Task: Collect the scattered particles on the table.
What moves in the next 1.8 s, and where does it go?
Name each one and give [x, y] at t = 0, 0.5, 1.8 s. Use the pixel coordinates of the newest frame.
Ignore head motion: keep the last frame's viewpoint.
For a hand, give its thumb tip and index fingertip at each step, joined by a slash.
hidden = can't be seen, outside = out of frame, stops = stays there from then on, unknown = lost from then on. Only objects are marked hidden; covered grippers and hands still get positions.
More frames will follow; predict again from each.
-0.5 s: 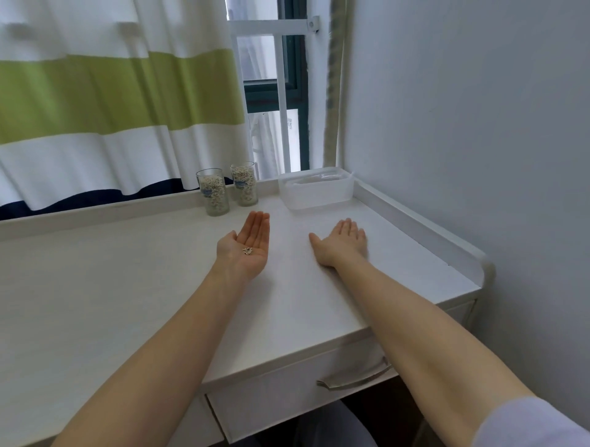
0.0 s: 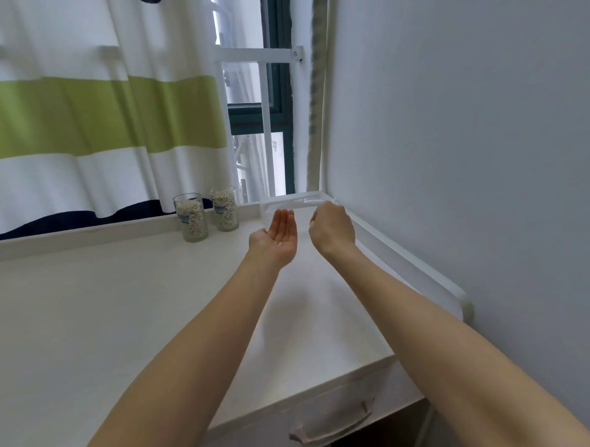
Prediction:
left hand: [265, 231]/[285, 212] [282, 170]/[297, 161] unknown
right hand: [324, 217]/[318, 218] [304, 167]/[300, 174] [282, 156]/[278, 167]

